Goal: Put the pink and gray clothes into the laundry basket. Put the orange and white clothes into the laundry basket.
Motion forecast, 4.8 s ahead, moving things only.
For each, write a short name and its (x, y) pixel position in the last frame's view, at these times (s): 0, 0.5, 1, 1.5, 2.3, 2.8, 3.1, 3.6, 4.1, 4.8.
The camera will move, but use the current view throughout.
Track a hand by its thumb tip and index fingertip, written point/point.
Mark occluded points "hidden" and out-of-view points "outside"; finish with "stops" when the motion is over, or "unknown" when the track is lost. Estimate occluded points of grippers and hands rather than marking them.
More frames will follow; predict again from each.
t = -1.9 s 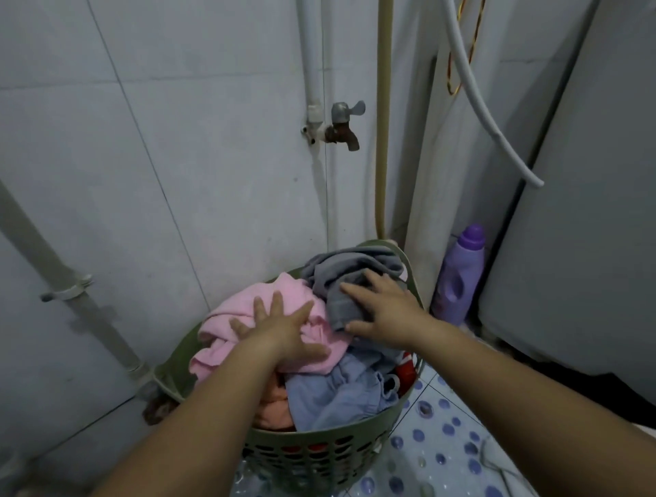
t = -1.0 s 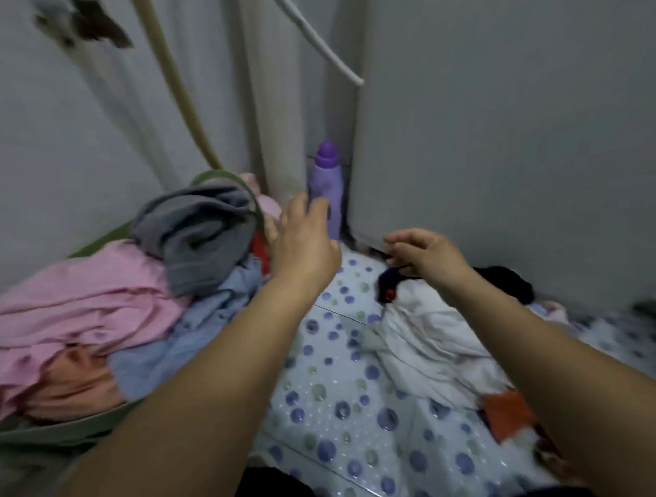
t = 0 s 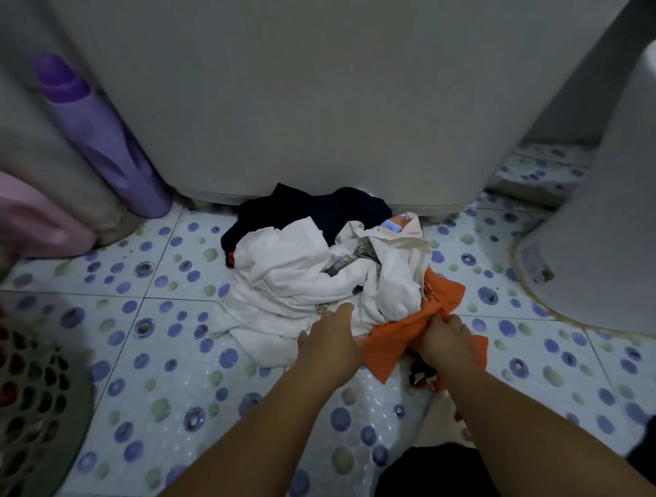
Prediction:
orange printed garment: (415, 326) (419, 208) (251, 234) (234, 261) outside hidden hidden hidden outside hidden
large white garment: (287, 287) (287, 287) (320, 309) (309, 317) (186, 241) hidden outside outside outside outside
left hand: (357, 339)/(351, 304) (387, 291)/(333, 223) (266, 276)/(229, 245) (240, 282)/(208, 262) (29, 217)/outside unknown
right hand: (409, 338)/(430, 320) (440, 195)/(440, 196) (321, 259)/(321, 249) (350, 269)/(340, 252) outside unknown

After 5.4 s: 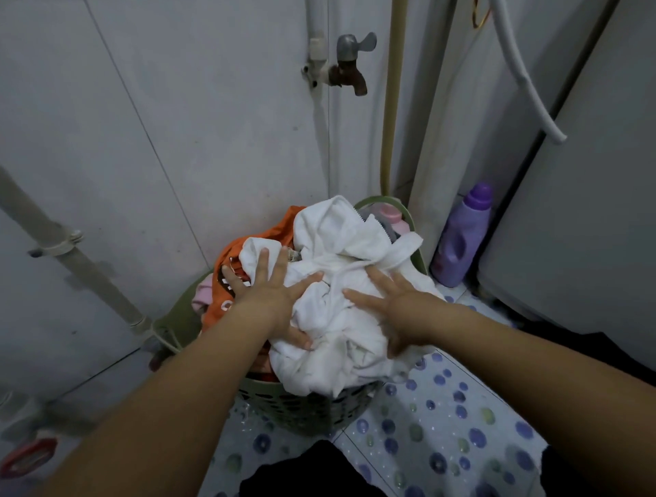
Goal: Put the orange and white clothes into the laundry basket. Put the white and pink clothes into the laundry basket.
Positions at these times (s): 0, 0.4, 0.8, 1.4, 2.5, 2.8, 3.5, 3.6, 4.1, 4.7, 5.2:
orange printed garment: (241, 261) (239, 257) (253, 270) (243, 265) stops
large white garment: (333, 297) (323, 292) (330, 309) (344, 307) hidden hidden hidden hidden (324, 218) stops
small white garment: outside outside outside outside outside outside (621, 381) (624, 382) outside (537, 185) (250, 344)
pale pink garment with blue print: outside outside outside outside outside outside outside outside outside (508, 310) (353, 283)
left hand: (313, 345)/(318, 268) (306, 326)/(298, 267) (321, 342)/(306, 283) (378, 304)/(366, 262) (655, 464)/(650, 419) outside/(649, 388) (586, 359)/(554, 339) (588, 361)/(556, 339) (640, 325)/(625, 306) (506, 141)/(440, 128) (230, 247)/(184, 211)
right hand: (390, 354)/(341, 288) (352, 297)/(316, 264) (353, 312)/(323, 281) (421, 313)/(399, 293) outside outside outside outside outside (560, 123)/(538, 127) (266, 255)/(257, 283)

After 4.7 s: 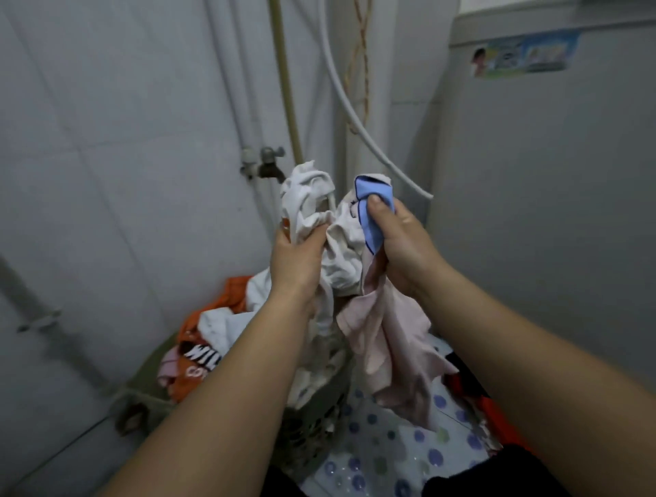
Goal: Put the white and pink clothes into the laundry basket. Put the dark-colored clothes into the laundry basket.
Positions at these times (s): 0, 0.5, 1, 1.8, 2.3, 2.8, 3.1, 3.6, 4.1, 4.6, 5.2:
small white garment: (323, 236) (200, 371) (153, 358) (162, 369) (153, 358) stops
pale pink garment with blue print: (387, 318) (271, 322) (271, 346) (256, 330) (271, 328) (262, 321) (275, 318) (239, 399) stops
dark navy garment: (494, 368) (494, 368) (494, 368) (494, 368) (494, 368) (494, 368) (494, 368) (494, 368) (503, 383) (514, 398) (460, 374)
left hand: (337, 212)/(314, 206) (182, 304)/(144, 282) (236, 380)/(238, 323) (240, 376)/(234, 341) (243, 397)/(231, 349) (305, 387)/(307, 341) (298, 376)/(292, 352) (465, 347)/(454, 329) (494, 380)/(480, 372) (485, 375)/(468, 321) (440, 322)/(430, 310)
right hand: (366, 199)/(352, 203) (210, 305)/(203, 327) (297, 379)/(283, 307) (293, 332)/(263, 310) (342, 367)/(342, 330) (324, 317)/(318, 314) (364, 320)/(343, 322) (515, 347)/(500, 339) (509, 385)/(527, 347) (497, 352)/(496, 343) (480, 335)/(475, 320)

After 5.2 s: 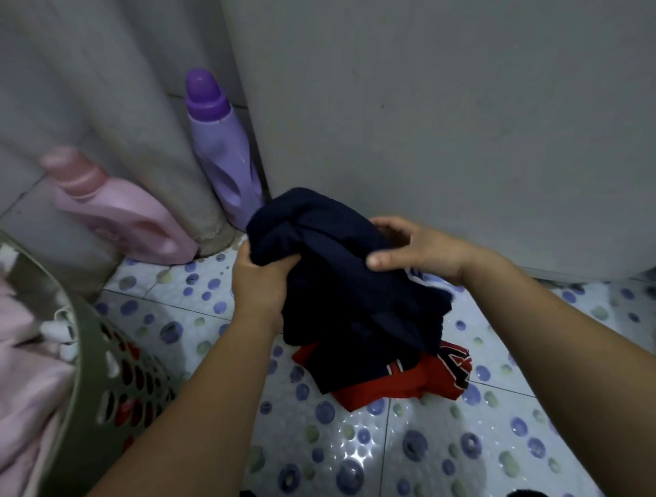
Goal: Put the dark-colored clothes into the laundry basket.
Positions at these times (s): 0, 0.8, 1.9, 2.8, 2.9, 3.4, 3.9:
dark navy garment: (348, 287) (304, 260) hidden hidden hidden outside hidden
left hand: (300, 250)/(283, 229) (280, 244)/(254, 227) unknown
right hand: (364, 266)/(356, 229) (386, 244)/(382, 237) unknown

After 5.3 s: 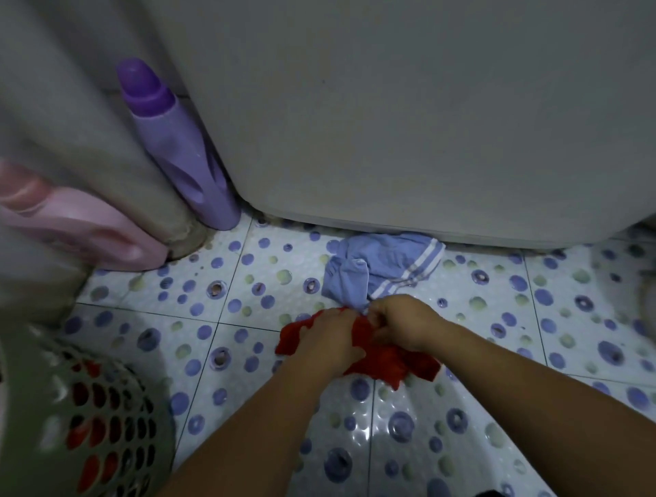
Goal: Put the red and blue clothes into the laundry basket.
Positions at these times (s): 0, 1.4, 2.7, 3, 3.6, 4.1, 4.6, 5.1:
red garment: (369, 350) (290, 314) (280, 311) (283, 314) (243, 315) hidden hidden hidden
light blue garment with white stripes: (379, 264) (382, 266) (374, 310) (374, 324) (313, 302) hidden hidden hidden
left hand: (364, 349)/(359, 311) (248, 276)/(268, 289) (266, 293)/(261, 307) (259, 298)/(266, 314) (193, 240)/(205, 253) unknown
right hand: (370, 335)/(375, 329) (362, 285)/(364, 264) (350, 333)/(368, 338) (370, 325)/(365, 296) (324, 233)/(322, 237) unknown

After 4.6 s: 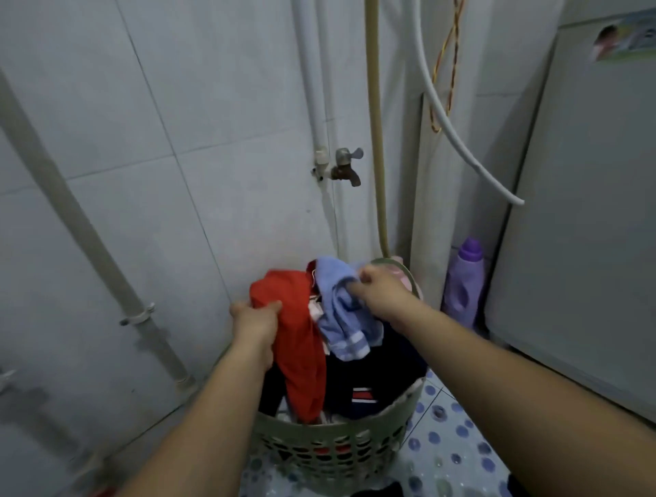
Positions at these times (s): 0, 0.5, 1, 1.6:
left hand: (281, 299)/(272, 298) (317, 370)/(308, 306) (328, 391)/(315, 337) (336, 376)/(317, 323)
right hand: (349, 283)/(357, 291) (336, 337)/(319, 294) (354, 371)/(327, 327) (358, 364)/(340, 317)

